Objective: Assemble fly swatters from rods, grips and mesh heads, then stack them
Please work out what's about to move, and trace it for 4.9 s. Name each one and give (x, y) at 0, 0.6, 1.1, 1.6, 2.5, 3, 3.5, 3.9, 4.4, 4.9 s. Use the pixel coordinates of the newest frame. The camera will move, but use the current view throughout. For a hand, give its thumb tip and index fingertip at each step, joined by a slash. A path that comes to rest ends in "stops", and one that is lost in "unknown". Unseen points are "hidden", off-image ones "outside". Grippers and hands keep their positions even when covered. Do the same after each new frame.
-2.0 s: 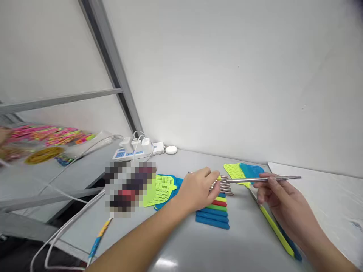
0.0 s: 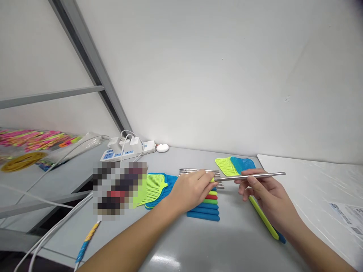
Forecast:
telescopic metal rod: (250, 177) (237, 183) (223, 190) (227, 191) (217, 212) (127, 226) (126, 226) (133, 160) (236, 177) (236, 186)
lime green grip: (211, 181) (210, 183) (196, 180) (206, 187) (163, 247) outside outside (149, 207) (216, 212) (221, 217)
lime green mesh head: (149, 188) (149, 188) (149, 188) (149, 188) (149, 188) (149, 188) (154, 197) (183, 166) (253, 160) (249, 164)
left hand: (215, 185)/(214, 178) (218, 188)/(213, 180) (182, 152)/(201, 162) (193, 163)/(211, 174) (219, 220)/(213, 224) (127, 235)/(143, 237) (126, 234)/(140, 232) (141, 172)/(153, 174) (232, 178)/(238, 188) (233, 193)/(240, 194)
right hand: (248, 180)/(240, 176) (244, 183)/(241, 183) (234, 198)/(224, 193) (235, 196)/(226, 196) (227, 214)/(216, 209) (142, 216)/(138, 193) (148, 219)/(147, 217) (191, 179)/(188, 178) (260, 166)/(249, 167) (259, 168)/(252, 178)

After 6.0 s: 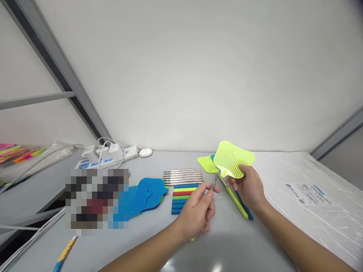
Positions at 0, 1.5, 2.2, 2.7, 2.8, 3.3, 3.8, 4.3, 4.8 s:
telescopic metal rod: (213, 185) (216, 190) (212, 188) (199, 181) (201, 183) (203, 180) (199, 182) (201, 184) (209, 197)
lime green grip: (199, 221) (195, 228) (188, 224) (202, 204) (206, 204) (212, 194) (214, 192) (219, 198) (229, 222)
lime green mesh head: (233, 159) (232, 160) (231, 164) (196, 140) (194, 142) (191, 143) (171, 157) (178, 159) (191, 166)
left hand: (214, 191)/(219, 192) (215, 193)/(224, 203) (211, 188)/(217, 204) (198, 176)/(209, 183) (197, 176)/(209, 179) (196, 175)/(203, 171) (184, 167)/(196, 170) (192, 171)/(201, 174) (204, 181)/(214, 185)
right hand: (237, 166)/(234, 175) (235, 166)/(236, 180) (220, 173)/(228, 187) (209, 189)/(210, 197) (206, 193)/(208, 195) (208, 195)/(203, 193) (207, 194)/(206, 195) (206, 191)/(207, 201) (206, 190)/(213, 211)

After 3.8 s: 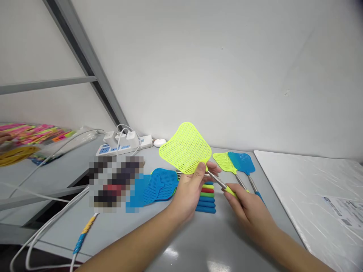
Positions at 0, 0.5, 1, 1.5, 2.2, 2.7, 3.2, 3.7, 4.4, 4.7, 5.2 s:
telescopic metal rod: (217, 180) (219, 182) (229, 198) (223, 187) (231, 196) (233, 193) (224, 183) (205, 170) (189, 163) (182, 161) (176, 164)
lime green grip: (233, 193) (240, 201) (252, 231) (261, 238) (275, 248) (278, 246) hidden hidden hidden hidden (266, 224)
lime green mesh head: (186, 149) (193, 151) (207, 161) (193, 156) (202, 164) (203, 164) (193, 155) (162, 135) (126, 123) (100, 119) (91, 132)
left hand: (203, 162)/(216, 167) (210, 167)/(220, 171) (224, 180)/(234, 186) (214, 172)/(222, 177) (215, 171)/(223, 169) (225, 182)/(234, 181) (215, 170)/(222, 177) (189, 151)/(196, 156) (187, 155)/(188, 170) (165, 144)/(167, 162) (203, 165)/(200, 184)
right hand: (225, 194)/(223, 195) (225, 191)/(224, 202) (224, 190)/(231, 215) (223, 194)/(238, 207) (225, 192)/(230, 209) (227, 191)/(229, 208) (225, 189)/(234, 206) (224, 189)/(229, 201) (228, 192)/(234, 201) (235, 190)/(242, 198) (231, 188)/(239, 193)

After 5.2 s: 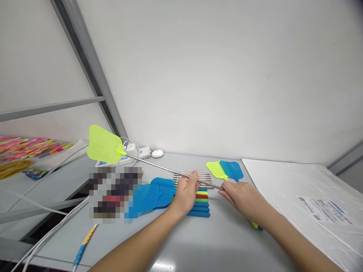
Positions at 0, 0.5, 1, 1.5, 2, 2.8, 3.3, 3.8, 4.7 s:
telescopic metal rod: (175, 172) (191, 172) (195, 172) (192, 171) (191, 168) (220, 189) (232, 179) (232, 188) (222, 178)
lime green grip: (251, 220) (280, 206) (317, 189) (297, 189) (297, 184) (306, 198) hidden hidden (294, 193)
lime green mesh head: (105, 145) (99, 142) (93, 155) (93, 148) (92, 148) (99, 168) (140, 157) (157, 166) (137, 161)
left hand: (198, 171)/(196, 188) (182, 159)/(180, 176) (181, 162)/(186, 177) (174, 158)/(177, 174) (168, 155)/(172, 170) (208, 178)/(214, 194) (156, 155)/(167, 162) (176, 164)/(192, 169) (149, 156)/(162, 151)
right hand: (222, 191)/(229, 195) (273, 198)/(282, 205) (245, 180)/(246, 182) (247, 176)/(250, 173) (259, 174)/(265, 181) (236, 191)/(238, 192) (246, 187)/(245, 182) (239, 192)/(239, 188) (248, 187)/(248, 183)

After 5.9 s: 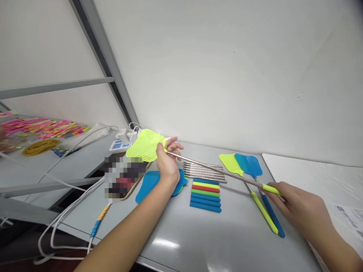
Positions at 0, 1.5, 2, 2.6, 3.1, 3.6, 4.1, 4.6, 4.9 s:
telescopic metal rod: (216, 169) (274, 170) (256, 180) (255, 181) (252, 184) (255, 185) (269, 186) (269, 185) (265, 184)
lime green grip: (273, 190) (283, 186) (266, 195) (262, 195) (265, 202) (264, 202) (273, 217) (273, 217) (274, 221)
lime green mesh head: (146, 146) (253, 148) (241, 159) (241, 159) (241, 163) (238, 161) (256, 162) stops
lime green fly swatter: (248, 186) (248, 186) (248, 186) (248, 186) (248, 186) (247, 184) (256, 182) stops
blue fly swatter: (259, 187) (259, 187) (259, 187) (259, 187) (259, 187) (260, 185) (271, 187) (269, 187) (269, 183)
left hand: (160, 143)/(177, 139) (245, 206)/(249, 211) (247, 213)/(248, 215) (243, 209)/(245, 212) (211, 167)/(210, 171) (266, 215)/(257, 197) (283, 211)/(262, 187) (241, 203)/(241, 194) (199, 190)/(199, 193)
right hand: (268, 191)/(270, 188) (281, 185)/(281, 189) (266, 192)/(267, 199) (262, 195)/(263, 197) (256, 196)/(256, 194) (253, 192)/(260, 180) (261, 190)/(265, 186) (265, 188)/(266, 184) (255, 189)/(254, 182)

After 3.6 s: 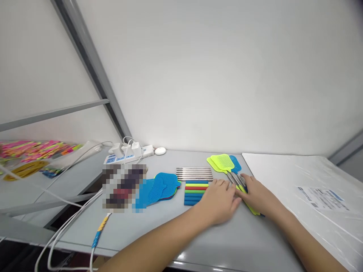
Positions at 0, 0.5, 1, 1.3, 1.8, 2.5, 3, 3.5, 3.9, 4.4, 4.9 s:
telescopic metal rod: (236, 179) (245, 178) (245, 177) (241, 176) (241, 176) (241, 176) (241, 176) hidden hidden hidden hidden
lime green grip: (245, 192) (252, 203) (252, 203) (252, 206) (252, 206) (252, 206) (252, 206) hidden hidden hidden hidden
lime green mesh head: (223, 162) (237, 161) stops
lime green fly swatter: (230, 179) (237, 177) stops
blue fly swatter: (240, 179) (249, 179) (248, 180) (248, 176) stops
telescopic metal rod: hidden hidden (195, 166) (195, 166) (191, 168) (200, 153) (256, 163) (247, 165) (243, 168) (241, 169) (239, 169)
blue grip: (197, 203) (197, 203) (197, 203) (197, 203) (199, 207) (214, 211) (202, 183) (214, 188) (215, 193) (221, 190) (227, 187)
left hand: (243, 200)/(238, 188) (256, 195)/(242, 180) (223, 193)/(224, 187) (190, 188)/(190, 191) (201, 213)/(195, 210) (210, 217)/(213, 211) (205, 168)/(208, 181) (222, 187)/(223, 192) (224, 191)/(226, 195) (222, 190)/(221, 180) (212, 180)/(215, 175)
right hand: (236, 186)/(241, 175) (241, 183)/(245, 180) (244, 181)/(246, 178) (236, 182)/(237, 178) (192, 165)/(193, 168) (202, 156)/(204, 158) (259, 157)/(255, 161) (250, 163)/(249, 165) (243, 170)/(241, 170) (240, 167)/(233, 178) (232, 171)/(232, 182)

